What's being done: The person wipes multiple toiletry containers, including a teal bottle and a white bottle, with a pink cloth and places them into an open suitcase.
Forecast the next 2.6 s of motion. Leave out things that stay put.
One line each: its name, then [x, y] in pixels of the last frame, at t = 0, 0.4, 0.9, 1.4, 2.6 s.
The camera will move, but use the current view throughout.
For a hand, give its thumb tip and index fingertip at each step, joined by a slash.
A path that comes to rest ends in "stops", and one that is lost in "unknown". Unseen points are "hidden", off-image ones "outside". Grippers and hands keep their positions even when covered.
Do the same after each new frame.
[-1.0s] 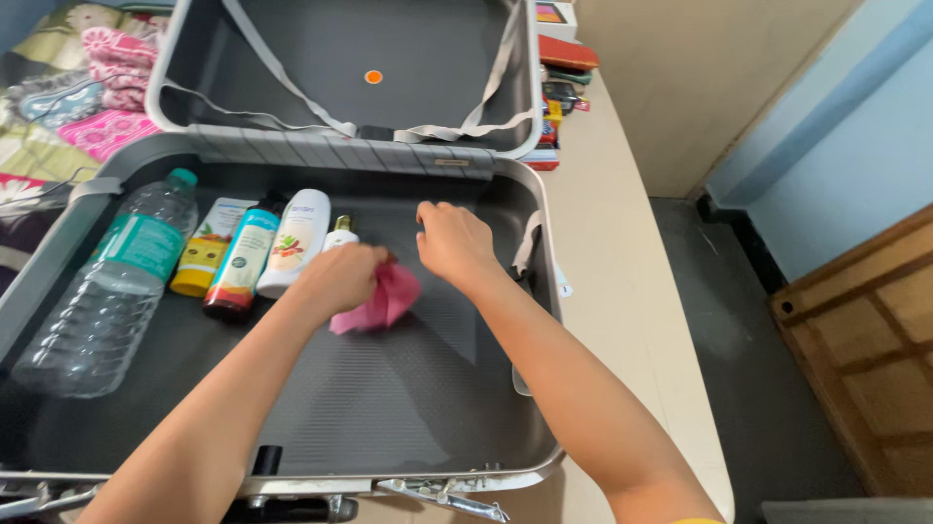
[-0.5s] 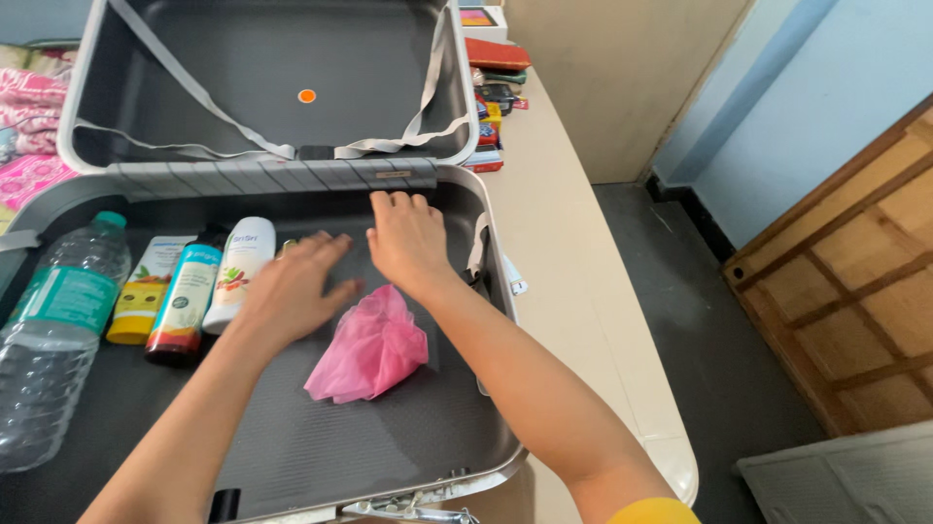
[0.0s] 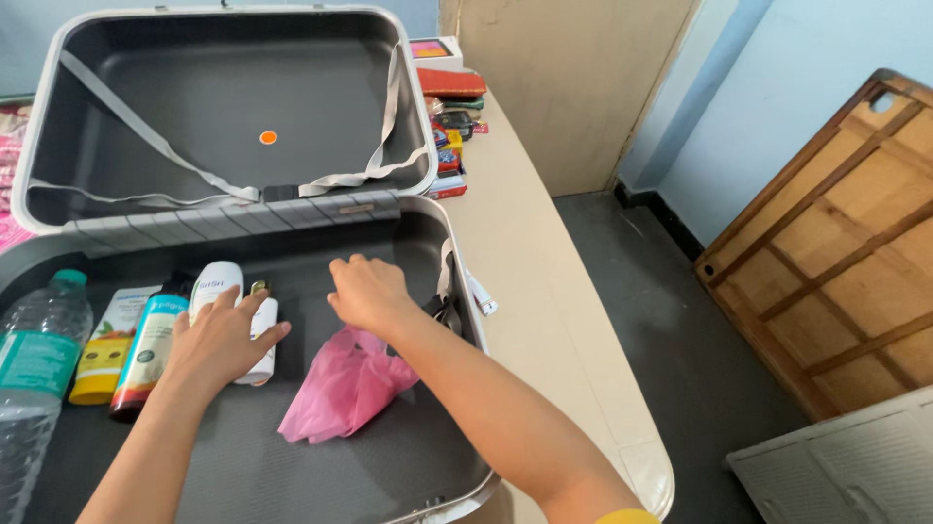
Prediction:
left hand: [285, 329]/[262, 292] [300, 326]/[274, 285] [316, 326]/[295, 278] [328, 327]/[307, 270] [352, 320]/[329, 265]
right hand: [333, 300]/[343, 278] [332, 298]/[341, 272] [347, 249]/[350, 196] [442, 212]/[452, 195] [453, 187]/[449, 183]

